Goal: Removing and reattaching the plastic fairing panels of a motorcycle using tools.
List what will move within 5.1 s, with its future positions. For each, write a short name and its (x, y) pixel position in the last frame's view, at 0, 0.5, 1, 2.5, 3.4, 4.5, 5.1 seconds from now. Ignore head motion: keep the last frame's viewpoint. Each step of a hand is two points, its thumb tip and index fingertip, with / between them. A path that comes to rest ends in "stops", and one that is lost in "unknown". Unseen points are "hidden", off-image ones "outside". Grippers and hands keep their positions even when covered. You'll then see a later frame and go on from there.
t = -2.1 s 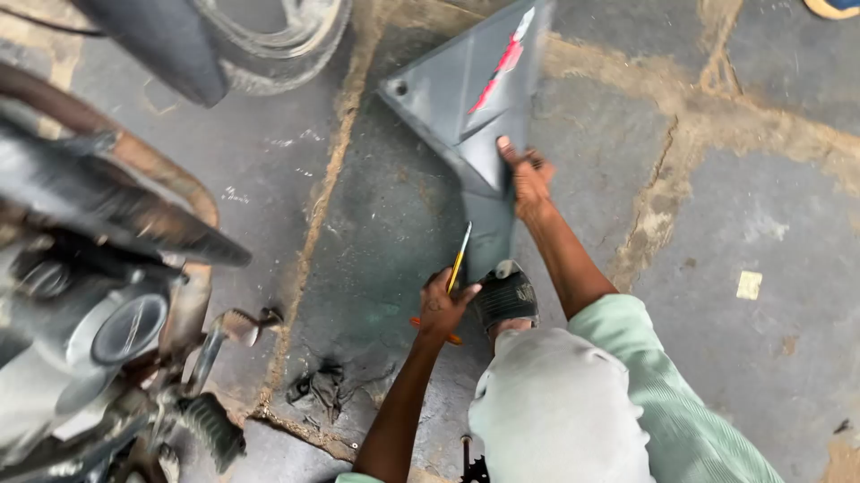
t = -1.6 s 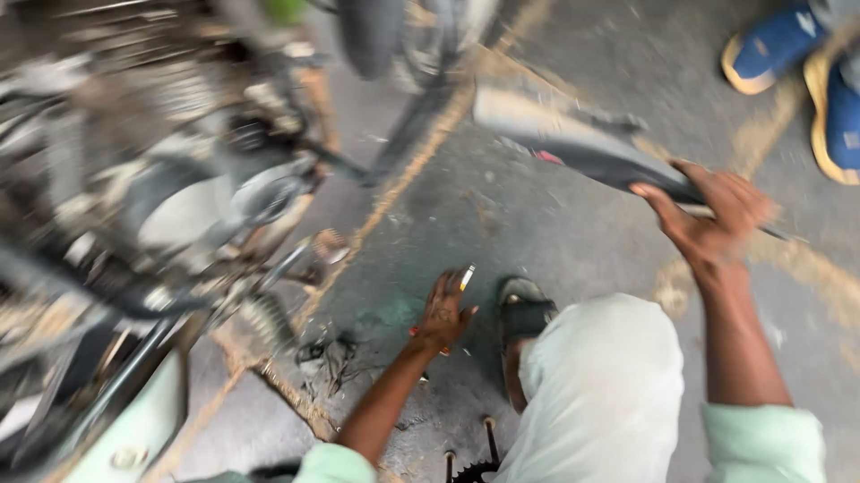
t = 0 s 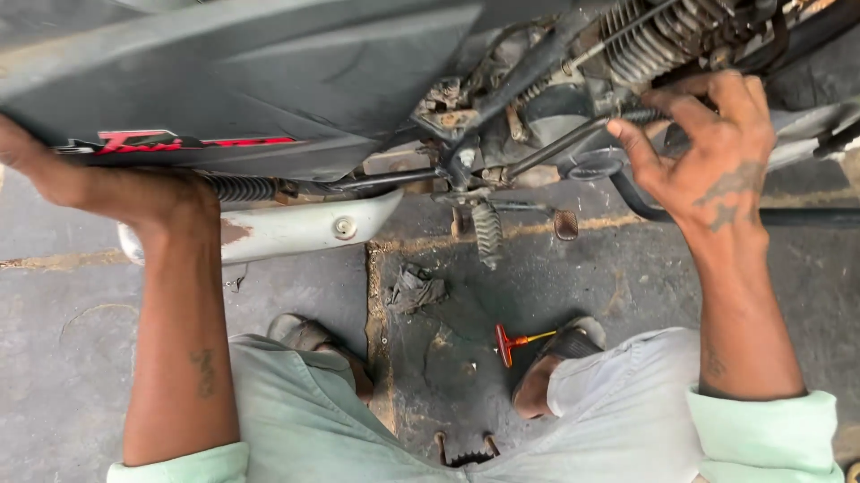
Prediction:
grey side fairing panel with red logo: (255, 81) (266, 80) (440, 99) (477, 67) (449, 20) (427, 75) (428, 21)
kick-start lever with ribbed grip: (591, 131) (513, 248) (490, 261) stops
left hand: outside/(28, 52) (35, 118)/(65, 49) (186, 100)/(224, 63) (388, 133)/(241, 94) (380, 105)/(278, 81) (403, 164)/(318, 134) (282, 49)/(201, 44)
right hand: (621, 140)/(653, 100) (502, 258)/(514, 258) (742, 77)/(746, 41) outside (425, 98)/(464, 110) (338, 143)/(275, 17) (307, 80)/outside

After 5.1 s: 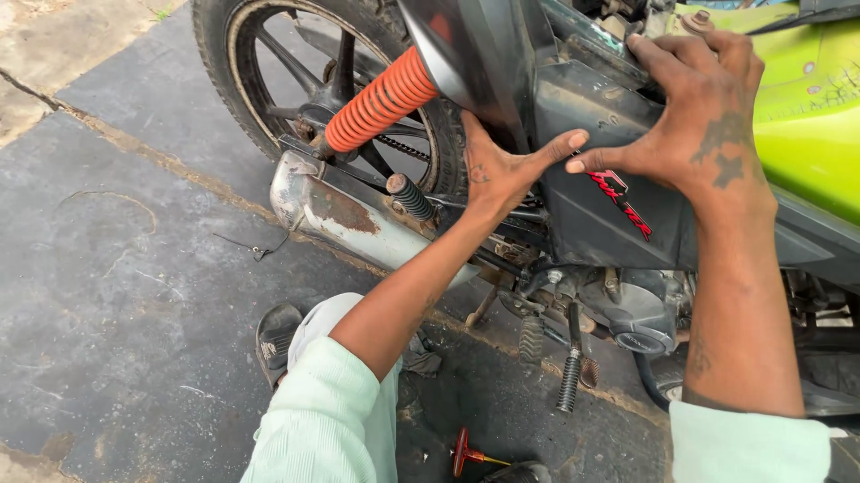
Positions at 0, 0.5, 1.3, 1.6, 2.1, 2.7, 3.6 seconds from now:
grey side fairing panel with red logo: (692, 195) (694, 187) (717, 215) (718, 202) (692, 200) (681, 195) (684, 198)
left hand: (580, 143)/(487, 91) (576, 137)/(466, 104) (589, 140)/(477, 111) (597, 146)/(471, 104) (544, 148)/(578, 62) (516, 158)/(545, 84) (532, 148)/(631, 21)
right hand: (578, 168)/(642, 39) (565, 171)/(623, 82) (579, 186)/(637, 121) (646, 257)/(744, 272) (610, 249)/(633, 236) (602, 243)/(632, 228) (600, 245)/(635, 229)

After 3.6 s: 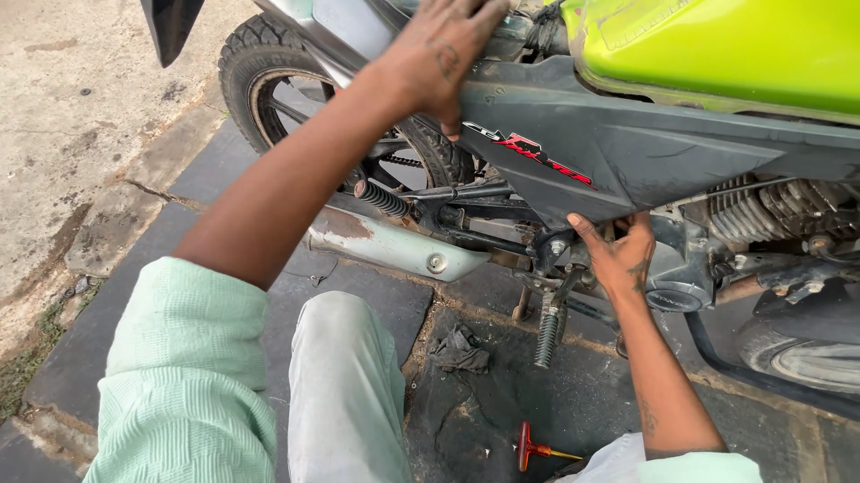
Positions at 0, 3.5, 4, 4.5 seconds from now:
grey side fairing panel with red logo: (632, 148) (647, 126) hidden hidden
left hand: (456, 137)/outside (570, 113)/outside (513, 267)/(475, 210) outside
right hand: (570, 217)/(614, 194) (580, 213)/(628, 179) (595, 268)/(602, 272) (526, 415)/(523, 411)

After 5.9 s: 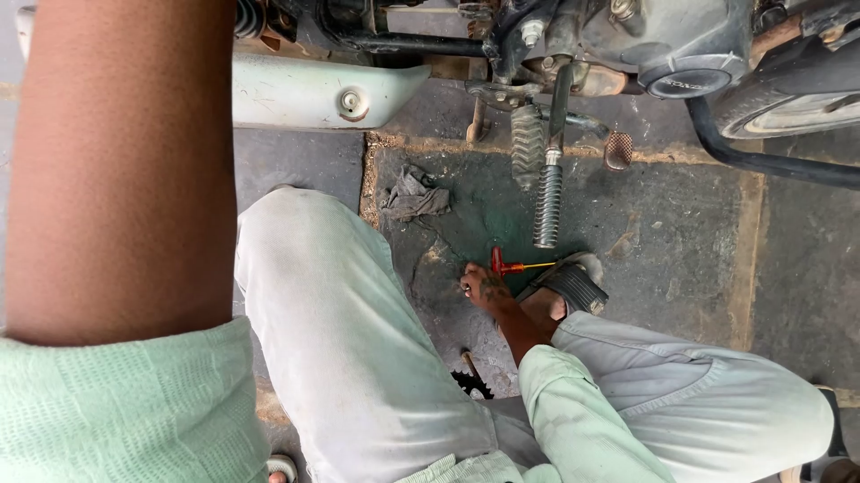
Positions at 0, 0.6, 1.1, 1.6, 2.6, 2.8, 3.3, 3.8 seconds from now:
small silver screw: (465, 287) hidden hidden hidden hidden hidden hidden outside
right hand: (468, 289)/(467, 287) (444, 212)/(450, 205) (458, 156)/(453, 146) (761, 98)/(771, 90) outside outside outside outside

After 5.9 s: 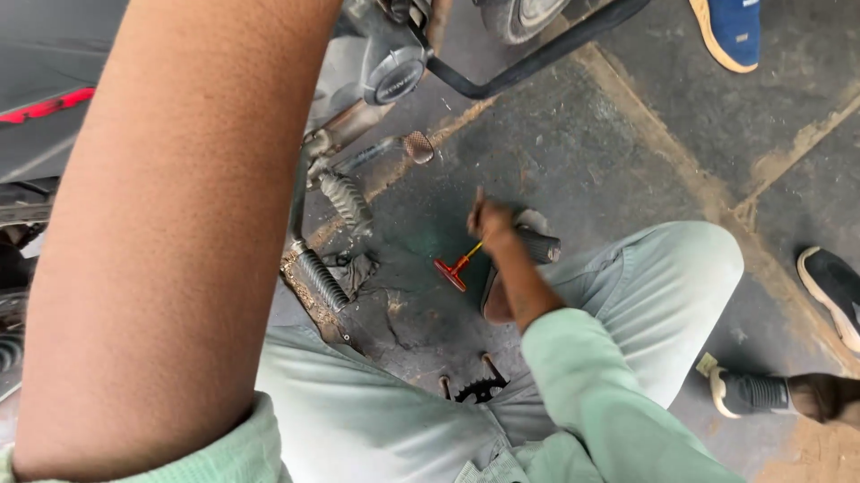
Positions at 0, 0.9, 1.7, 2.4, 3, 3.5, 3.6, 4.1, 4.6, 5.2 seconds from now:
red and yellow T-handle screwdriver: (460, 266) (449, 209) hidden hidden hidden hidden hidden hidden hidden hidden
right hand: (470, 195)/(471, 205) (450, 209)/(456, 198) outside outside outside outside outside outside outside outside

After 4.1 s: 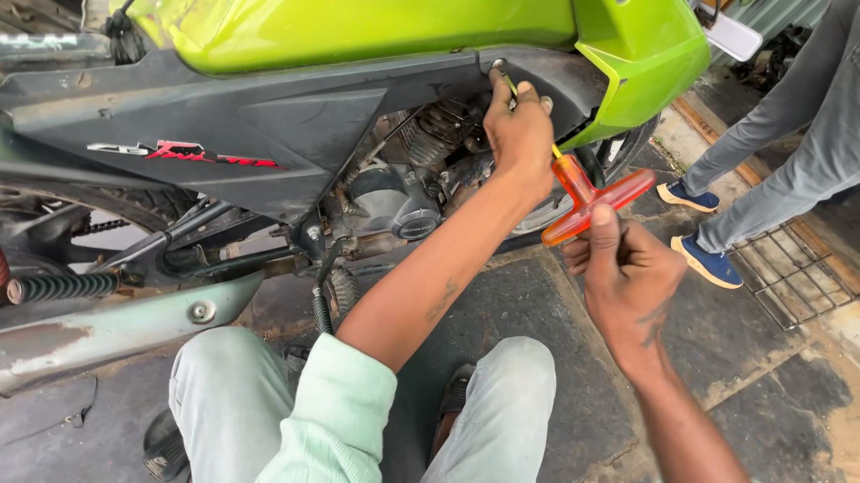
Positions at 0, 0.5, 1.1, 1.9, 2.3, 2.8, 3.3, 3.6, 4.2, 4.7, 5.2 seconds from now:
red and yellow T-handle screwdriver: (563, 164) (561, 165) (570, 161) (567, 163) (571, 164) (573, 165) (569, 165) (573, 167) (568, 151) (574, 147) (584, 142)
small silver screw: (499, 64) (493, 68) (498, 70) (497, 75) (496, 74) (486, 79) (479, 81) (479, 80) (495, 79) (505, 72) (505, 69)
left hand: (530, 87)/(497, 68) (526, 85)/(496, 70) (534, 83)/(505, 73) (527, 83)/(508, 72) (532, 85)/(504, 77) (529, 87)/(504, 78) (524, 86)/(505, 78) (528, 84)/(506, 75) (521, 86)/(532, 84) stops
right hand: (586, 223)/(585, 237) (581, 228)/(615, 233) (580, 229)/(615, 211) (607, 198)/(606, 222) (619, 215)/(617, 199) (590, 212)/(670, 163) (596, 220)/(581, 197) (587, 202)/(570, 178) (590, 185)/(565, 159) (588, 165)/(577, 153) (593, 169)/(583, 140)

